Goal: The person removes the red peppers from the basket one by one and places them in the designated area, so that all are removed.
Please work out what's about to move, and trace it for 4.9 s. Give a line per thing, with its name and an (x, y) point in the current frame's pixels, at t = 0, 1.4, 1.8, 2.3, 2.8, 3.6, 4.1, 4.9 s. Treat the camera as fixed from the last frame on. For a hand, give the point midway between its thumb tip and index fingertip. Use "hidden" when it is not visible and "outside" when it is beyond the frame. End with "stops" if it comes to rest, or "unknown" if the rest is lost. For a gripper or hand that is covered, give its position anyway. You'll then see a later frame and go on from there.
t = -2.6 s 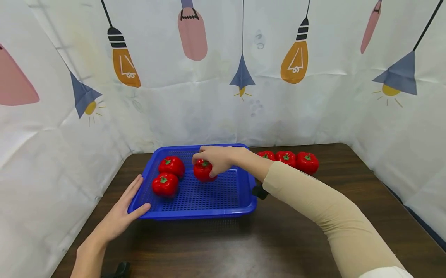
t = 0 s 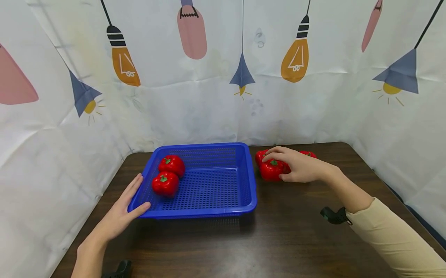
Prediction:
red bell pepper: (275, 170) (271, 179) stops
right hand: (266, 170) (265, 181) (264, 180) (249, 166) (220, 157) (170, 167) (158, 182) (155, 191)

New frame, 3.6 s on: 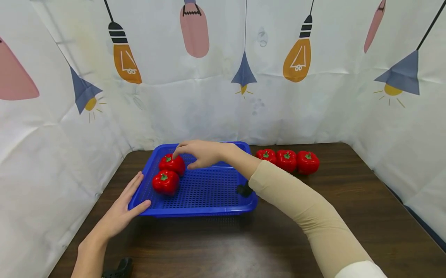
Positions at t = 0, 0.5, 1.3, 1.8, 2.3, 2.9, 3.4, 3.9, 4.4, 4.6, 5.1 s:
red bell pepper: (166, 182) (166, 182) (166, 184) (169, 185) (173, 185) (184, 180) (201, 173) (220, 169) (241, 166) (251, 164) (276, 163)
right hand: (171, 166) (159, 180) (155, 189) (157, 190) (160, 190) (172, 184) (191, 178) (212, 173) (235, 168) (246, 166) (274, 165)

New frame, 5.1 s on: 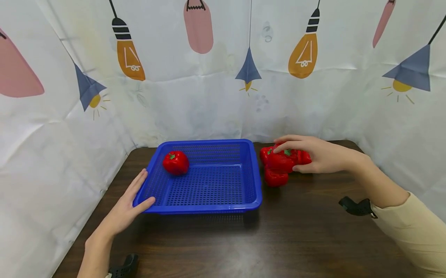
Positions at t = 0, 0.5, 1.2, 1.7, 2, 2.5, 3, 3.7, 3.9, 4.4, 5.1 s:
red bell pepper: (282, 161) (302, 167) (303, 173) (303, 175) stops
right hand: (279, 163) (298, 169) (300, 176) (299, 178) (298, 179) (298, 179) (293, 170) (268, 149) (256, 146) (225, 141) (185, 157)

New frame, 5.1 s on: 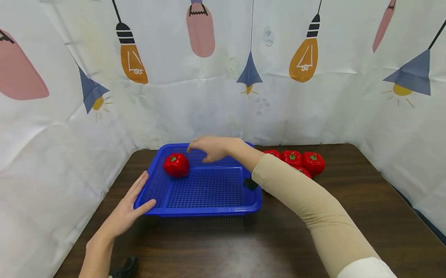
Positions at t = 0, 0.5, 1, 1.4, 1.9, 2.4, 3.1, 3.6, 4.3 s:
red bell pepper: (177, 165) (177, 165) (175, 167) (174, 168) (178, 167) (183, 166) (188, 168) (193, 170) (202, 169)
right hand: (187, 159) (172, 169) (164, 170) (164, 172) (165, 170) (171, 166) (174, 168) (179, 170) (189, 170)

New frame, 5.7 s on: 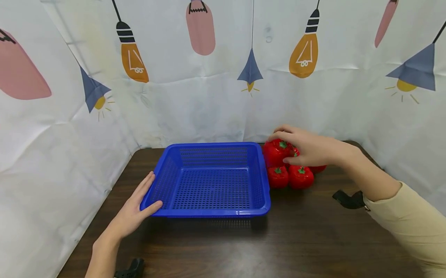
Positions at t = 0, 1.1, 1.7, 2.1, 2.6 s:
red bell pepper: (278, 152) (330, 164) (329, 175) (327, 178) (326, 179)
right hand: (270, 153) (323, 165) (322, 176) (319, 180) (318, 181)

